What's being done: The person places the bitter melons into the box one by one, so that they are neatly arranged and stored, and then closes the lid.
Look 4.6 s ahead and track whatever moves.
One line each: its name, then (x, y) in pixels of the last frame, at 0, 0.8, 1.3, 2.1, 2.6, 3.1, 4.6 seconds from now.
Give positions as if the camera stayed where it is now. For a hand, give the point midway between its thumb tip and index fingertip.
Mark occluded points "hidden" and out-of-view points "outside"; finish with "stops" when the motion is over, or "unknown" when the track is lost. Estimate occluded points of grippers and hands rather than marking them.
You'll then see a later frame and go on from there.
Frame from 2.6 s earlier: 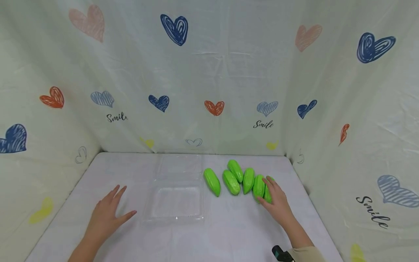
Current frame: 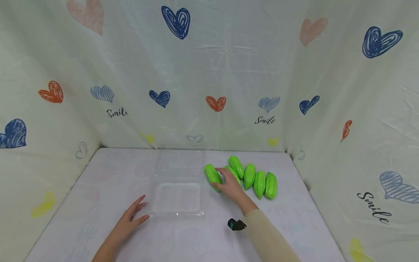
green bitter melon: (213, 177) (213, 177) (213, 177) (213, 177) (215, 175) (209, 177) (170, 194)
right hand: (212, 177) (208, 177) (208, 177) (209, 176) (212, 173) (207, 175) (166, 191)

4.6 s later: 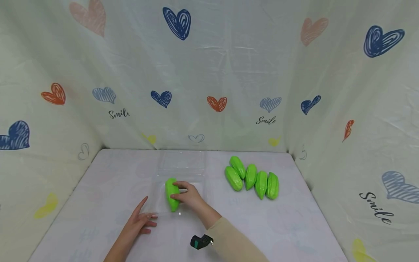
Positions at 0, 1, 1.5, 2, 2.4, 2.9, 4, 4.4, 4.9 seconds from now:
green bitter melon: (172, 194) (164, 195) stops
right hand: (168, 192) (159, 193) (159, 194) (158, 196) (157, 196) (157, 197) (171, 187) (186, 182) (201, 181)

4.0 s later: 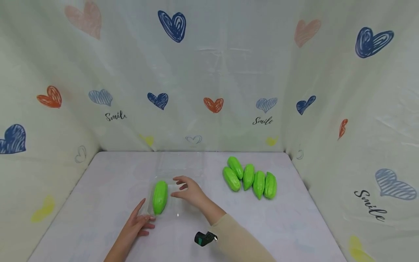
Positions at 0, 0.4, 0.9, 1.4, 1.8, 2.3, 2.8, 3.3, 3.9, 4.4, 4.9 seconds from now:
right hand: (168, 188) (183, 183) (198, 181) (214, 180) (224, 179) (230, 175) (229, 179) stops

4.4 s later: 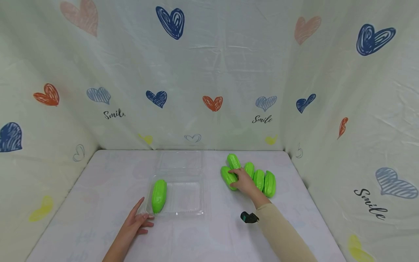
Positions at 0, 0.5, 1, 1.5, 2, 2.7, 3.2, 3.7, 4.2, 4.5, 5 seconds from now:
green bitter melon: (229, 178) (228, 178) (225, 174) (216, 173) (204, 176) (189, 182) (182, 188) (178, 191) (176, 192) stops
right hand: (227, 180) (227, 180) (224, 176) (215, 175) (203, 178) (188, 185) (180, 190) (175, 193) (172, 195) stops

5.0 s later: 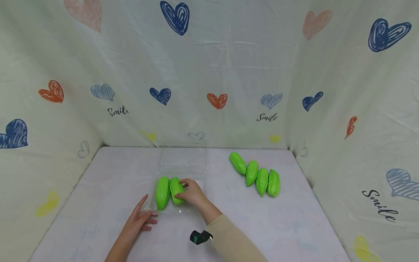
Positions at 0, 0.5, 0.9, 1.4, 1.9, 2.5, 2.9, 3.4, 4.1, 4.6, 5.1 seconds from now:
right hand: (174, 192) (174, 194) (173, 194) (173, 195) (174, 196) (177, 190) (185, 184) (202, 176) (220, 172) (229, 170) (235, 164)

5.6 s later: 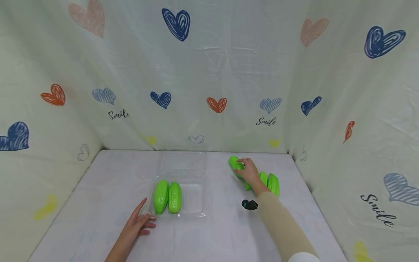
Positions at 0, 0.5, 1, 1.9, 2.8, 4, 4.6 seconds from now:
green bitter melon: (237, 167) (237, 166) (236, 166) (237, 163) (226, 164) (202, 180) (194, 187)
right hand: (234, 167) (233, 169) (233, 170) (236, 166) (224, 169) (199, 186) (190, 192)

